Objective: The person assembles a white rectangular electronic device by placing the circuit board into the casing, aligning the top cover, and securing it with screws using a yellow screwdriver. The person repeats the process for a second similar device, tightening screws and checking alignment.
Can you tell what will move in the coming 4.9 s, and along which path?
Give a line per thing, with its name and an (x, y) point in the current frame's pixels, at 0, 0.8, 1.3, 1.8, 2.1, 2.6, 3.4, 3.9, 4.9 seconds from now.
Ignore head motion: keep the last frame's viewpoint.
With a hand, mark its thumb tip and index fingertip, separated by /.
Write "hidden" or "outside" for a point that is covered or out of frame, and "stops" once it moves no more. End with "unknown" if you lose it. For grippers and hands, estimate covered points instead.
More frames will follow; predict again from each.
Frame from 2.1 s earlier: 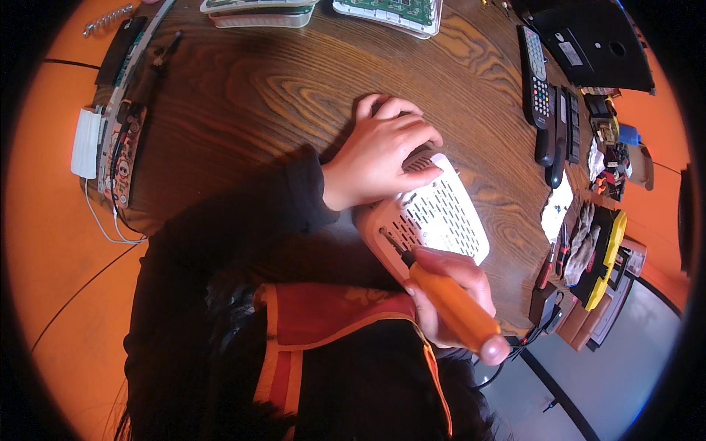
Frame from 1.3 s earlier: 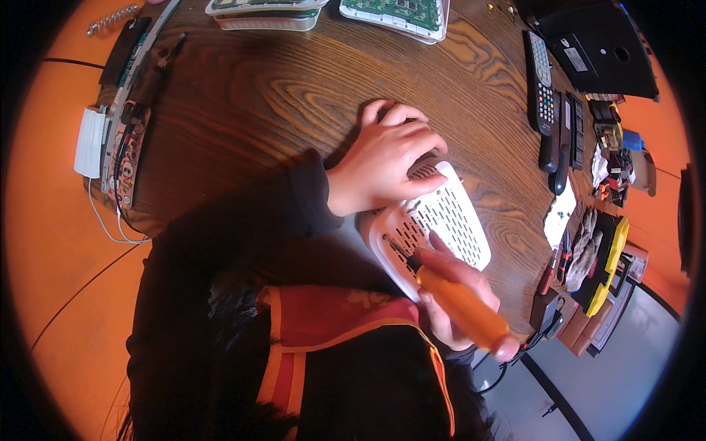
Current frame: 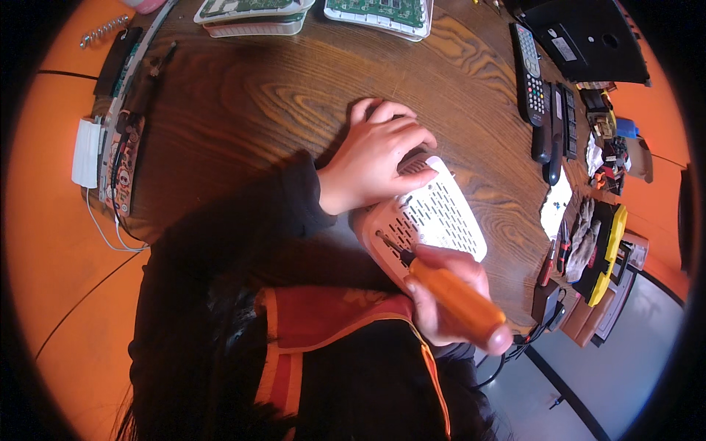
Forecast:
yellow screwdriver: (446, 290) (505, 265) (487, 274) (498, 254) (510, 235) (453, 201) outside (436, 20) (536, 228)
white vented router: (427, 220) (428, 234) (428, 228) (440, 211) (449, 192) (465, 162) (507, 62) (496, 71) (496, 71)
green circuit board in white base: (378, 11) (378, 11) (378, 11) (378, 11) (378, 11) (378, 11) (378, 11) (384, 18) (426, 209)
white plastic top cover: (410, 35) (410, 35) (410, 35) (410, 35) (410, 35) (410, 35) (410, 35) outside (473, 173)
left hand: (431, 175)/(425, 147) (413, 170)/(415, 149) (404, 159)/(414, 143) (414, 184)/(437, 134) (422, 175)/(441, 129) (426, 147)/(443, 95) (428, 161)/(445, 152) (425, 191)/(442, 190) (386, 224)/(411, 189)
right hand: (426, 352)/(419, 256) (493, 265)/(495, 257) (467, 266)/(483, 256) (485, 246)/(487, 234) (498, 225)/(505, 222) (434, 220)/(467, 188) (435, 9)/(452, 15) (430, 37)/(438, 38) (528, 250)/(535, 234)

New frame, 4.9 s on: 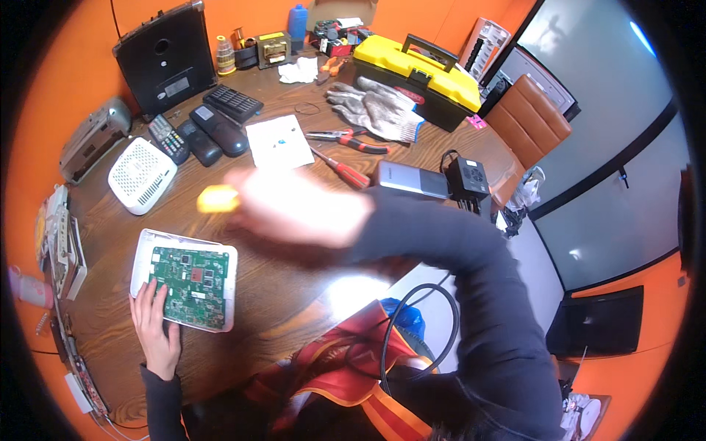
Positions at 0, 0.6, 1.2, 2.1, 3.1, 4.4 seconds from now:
yellow screwdriver: (218, 200) (483, 177) (460, 139) (316, 162) (306, 163) (288, 216)
green circuit board in white base: (190, 287) (188, 285) (191, 283) (215, 292) (242, 269) (134, 244)
white plastic top cover: (165, 240) (164, 239) (168, 238) (159, 258) (159, 258) (223, 278)
black power adapter with cable: (469, 179) (461, 172) (438, 137) hidden hidden hidden
left hand: (174, 320)/(162, 288) (171, 317)/(161, 289) (172, 316)/(163, 287) (167, 280)/(150, 252) (157, 280)/(158, 254) (91, 280)/(99, 264)
right hand: (248, 213)/(241, 198) (460, 183)/(483, 188) (439, 149)/(459, 146) (308, 170)/(303, 155) (300, 190)/(303, 153) (328, 298)/(282, 235)

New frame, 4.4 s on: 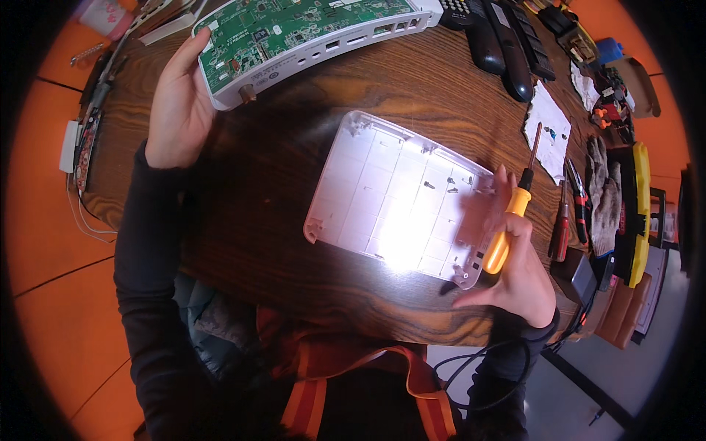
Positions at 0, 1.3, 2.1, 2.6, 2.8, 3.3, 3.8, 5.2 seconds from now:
yellow screwdriver: (513, 215) (536, 158) (530, 159) (529, 159) stops
green circuit board in white base: (303, 39) (397, 245) (410, 255) (410, 255) (410, 255) (410, 255) (410, 255) (415, 269)
white plastic top cover: (399, 198) (438, 118) (429, 114) (432, 117) (434, 118) (442, 138) (443, 134) (432, 113)
left hand: (195, 33)/(226, 22) (342, 202)/(336, 173) (443, 129)/(461, 112) (364, 30)/(372, 25) (284, 48)/(292, 42) (457, 106)/(467, 103) (465, 99)/(475, 97) (362, 287)/(423, 232)
right hand: (453, 308)/(494, 225) (476, 205)/(521, 161) (483, 194)/(516, 160) (486, 191)/(515, 159) (487, 188)/(514, 158) (482, 188)/(514, 157) (483, 190)/(512, 155) (489, 183)/(514, 157)

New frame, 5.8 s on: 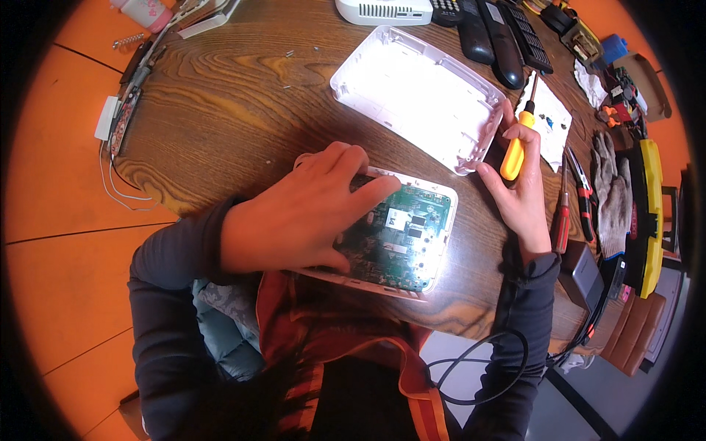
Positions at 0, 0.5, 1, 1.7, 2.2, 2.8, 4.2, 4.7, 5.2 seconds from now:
yellow screwdriver: (520, 136) (520, 137) (519, 197) (467, 221) (489, 237) (515, 216) (543, 182) (470, 186) (470, 186)
green circuit board in white base: (381, 234) (374, 235) (365, 226) (380, 234) (382, 234) (376, 229) (380, 222) stops
white plastic top cover: (419, 98) (420, 99) (418, 101) (418, 101) (418, 101) (418, 101) (416, 101) (434, 77) (472, 141)
left hand: (343, 256)/(398, 185) (344, 259)/(396, 182) (288, 222)/(285, 190) (306, 237)/(298, 215) (346, 314)/(363, 293) (328, 283)/(344, 264) (350, 70)/(334, 80) (325, 64)/(318, 74) (316, 142)/(297, 133)
right hand: (477, 165)/(504, 133) (479, 165)/(505, 134) (489, 212)/(517, 210) (459, 234)/(485, 229) (511, 292)/(537, 243) (540, 245)/(556, 207) (545, 205)/(545, 178) (551, 193)/(543, 147) (572, 248)/(585, 208)

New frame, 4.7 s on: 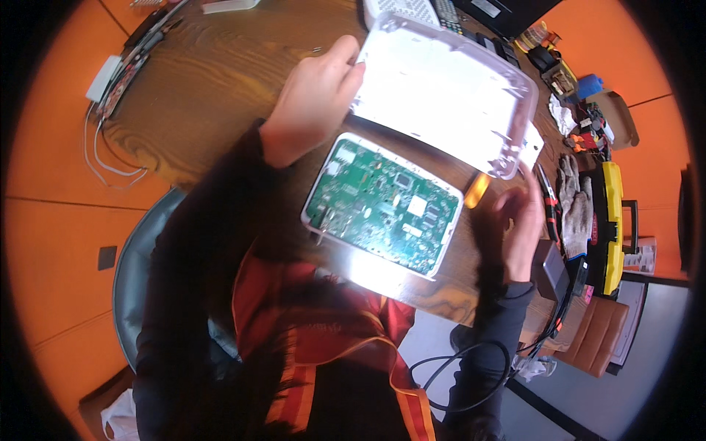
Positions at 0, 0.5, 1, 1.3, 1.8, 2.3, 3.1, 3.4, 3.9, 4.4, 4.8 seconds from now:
white plastic top cover: (443, 94) (469, 147) (414, 204) (417, 191) (418, 195) (420, 187) (538, 247) (568, 214) (423, 188) (411, 191) (416, 191)
left hand: (361, 64)/(350, 72) (355, 125)/(349, 112) (308, 185)/(325, 112) (348, 149)/(364, 111) (344, 146)/(364, 120) (352, 192)/(326, 106) (453, 366)/(459, 412) (405, 361)/(397, 381) (367, 381)/(379, 354) (382, 359)/(381, 350) (383, 354)/(381, 348)
right hand: (527, 194)/(520, 160) (545, 239)/(554, 209) (480, 251)/(486, 238) (487, 239)/(490, 211) (479, 235)/(482, 200) (492, 231)/(504, 203) (500, 340)/(523, 218) (476, 320)/(549, 177) (421, 287)/(435, 164) (428, 283)/(411, 163) (429, 282)/(417, 163)

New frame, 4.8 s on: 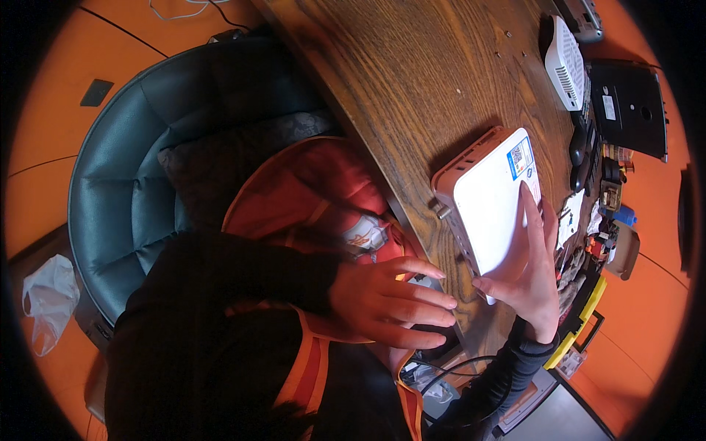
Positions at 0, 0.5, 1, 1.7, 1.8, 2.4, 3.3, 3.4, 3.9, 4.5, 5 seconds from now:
green circuit board in white base: (447, 196) (447, 196) (447, 196) (447, 196) (447, 196) (447, 196) (470, 146) (471, 145) (466, 170) (471, 153) (476, 150)
left hand: (418, 344)/(434, 342) (415, 344)/(434, 340) (434, 243)/(442, 173) (442, 228)/(446, 147) (442, 229)/(446, 148) (439, 233)/(443, 150) (446, 239)/(456, 156) (455, 245)/(465, 159) (442, 200)/(463, 131) (437, 204)/(465, 146) (446, 195)/(478, 154)
right hand: (474, 292)/(526, 191) (476, 292)/(520, 191) (478, 289)/(511, 194) (488, 284)/(506, 198) (488, 283)/(505, 198) (491, 285)/(504, 199) (494, 290)/(508, 214) (490, 292)/(507, 213) (482, 302)/(517, 220) (480, 294)/(505, 215) (484, 295)/(505, 212)

